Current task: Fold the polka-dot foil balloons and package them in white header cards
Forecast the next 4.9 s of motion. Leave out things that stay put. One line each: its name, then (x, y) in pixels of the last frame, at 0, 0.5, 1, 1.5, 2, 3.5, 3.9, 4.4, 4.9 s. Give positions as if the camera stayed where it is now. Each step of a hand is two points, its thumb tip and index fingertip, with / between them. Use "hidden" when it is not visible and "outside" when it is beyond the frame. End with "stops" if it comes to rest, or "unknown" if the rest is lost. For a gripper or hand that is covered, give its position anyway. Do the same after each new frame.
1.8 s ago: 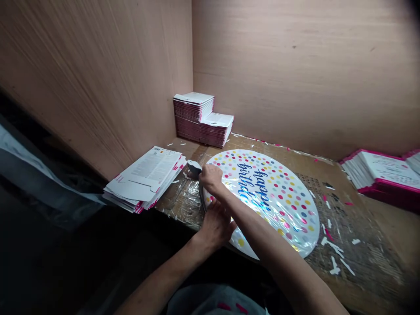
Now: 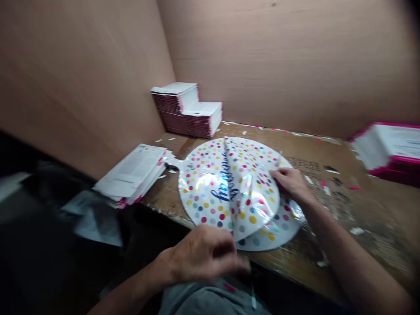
polka-dot birthday foil balloon: (256, 188) (253, 183) (248, 182) (248, 188) (255, 189) (255, 162) (253, 164) (248, 163) (250, 180)
left hand: (237, 287)/(222, 283) (257, 239)/(234, 197) (217, 226)/(232, 218) (225, 238)/(226, 224) (234, 219)/(221, 230) (225, 168)/(223, 169) (241, 164)/(237, 150) (242, 159)/(233, 151) (240, 199)/(245, 190)

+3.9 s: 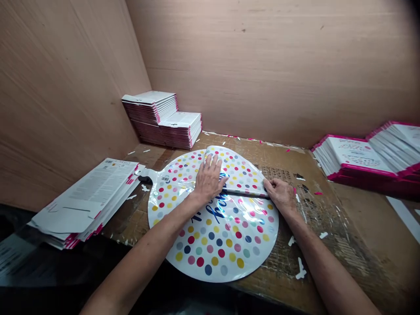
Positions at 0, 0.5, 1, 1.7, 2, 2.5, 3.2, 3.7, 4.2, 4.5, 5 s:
polka-dot birthday foil balloon: (234, 175) (230, 174) (233, 194) (221, 203) (211, 199) (207, 194) (216, 192) (220, 190) (209, 211) (217, 217) (242, 225)
white header card sleeve: (89, 195) (89, 195) (89, 195) (89, 195) (89, 195) (89, 195) (89, 195) (89, 195) (89, 195) (85, 198) (172, 206)
left hand: (222, 178)/(217, 163) (222, 172)/(214, 163) (222, 217)/(226, 207) (196, 217)/(204, 216) (190, 204)/(186, 187) (192, 198)/(196, 189) (206, 186)/(200, 193) (213, 181)/(203, 183) (202, 189)/(200, 188) (112, 200)/(110, 201) (190, 188)/(181, 187)
right hand: (265, 181)/(265, 187) (252, 187)/(246, 186) (235, 228)/(230, 217) (240, 220)/(231, 211) (221, 195)/(231, 204) (202, 209)/(198, 206) (230, 185)/(235, 195) (217, 178)/(223, 175) (203, 200)/(204, 196) (213, 201)/(220, 206) (238, 205)/(243, 211)

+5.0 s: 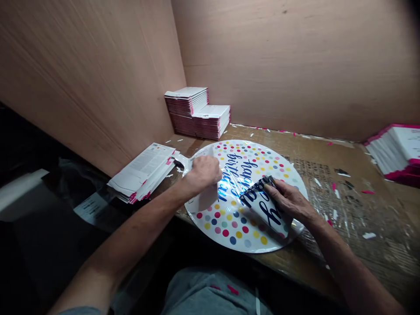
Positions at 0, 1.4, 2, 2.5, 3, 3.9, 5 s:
polka-dot birthday foil balloon: (268, 207) (241, 197) (238, 200) (232, 188) hidden hidden hidden
white header card sleeve: (203, 182) (230, 155) (233, 157) (228, 163) (232, 175) (260, 216) (266, 223)
left hand: (219, 169)/(210, 168) (230, 182)/(223, 173) (206, 167)/(235, 166) (219, 165)/(238, 160) (218, 171)/(242, 175) (264, 215)/(269, 202) (270, 227)/(276, 212)
right hand: (265, 188)/(270, 195) (251, 178)/(253, 181) (247, 216)/(237, 196) (236, 203)/(227, 183) (233, 199)/(225, 183) (259, 232)/(262, 233) (276, 269)/(286, 272)

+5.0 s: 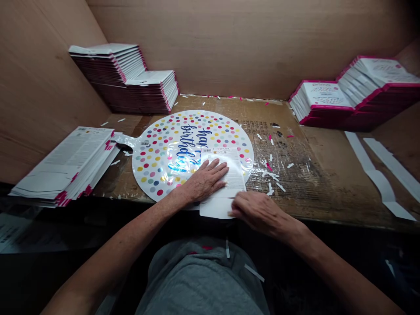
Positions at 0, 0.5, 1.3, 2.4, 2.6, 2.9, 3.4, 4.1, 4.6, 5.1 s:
polka-dot birthday foil balloon: (193, 156) (193, 156) (193, 156) (193, 156) (193, 156) (203, 160) (200, 159) (208, 159) (208, 160) (212, 161)
white header card sleeve: (222, 181) (222, 177) (214, 166) (101, 50) (100, 46) stops
left hand: (225, 183)/(229, 171) (221, 222)/(217, 202) (209, 177)/(205, 176) (76, 38)/(75, 47) (123, 126)/(117, 130) (141, 169)/(140, 173) (131, 147)/(140, 147) (194, 236)/(186, 220) (203, 222)/(196, 214) (205, 191)/(199, 207)
right hand: (231, 213)/(239, 213) (235, 215)/(227, 205) (230, 191)/(222, 182) unknown

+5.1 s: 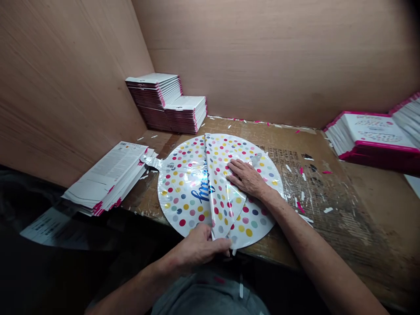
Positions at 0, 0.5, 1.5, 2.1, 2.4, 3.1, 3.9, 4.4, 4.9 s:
polka-dot birthday foil balloon: (235, 188) (236, 185) (232, 159) (239, 165) (221, 174) (195, 179) (190, 189) (194, 176) (201, 177)
left hand: (229, 229)/(221, 244) (212, 195)/(211, 201) (213, 164)/(210, 150) (217, 165)/(208, 153) (221, 193)/(226, 182) (175, 195)/(166, 179) (174, 184)/(189, 184) (184, 171)/(179, 181) (178, 171)/(171, 173)
right hand: (228, 176)/(226, 165) (254, 220)/(238, 202) (258, 159)/(263, 160) (258, 179)/(254, 180) (225, 201)/(221, 184) (204, 171)/(215, 181) (196, 207)/(186, 203) (205, 167)/(211, 174) (196, 168)/(199, 164)

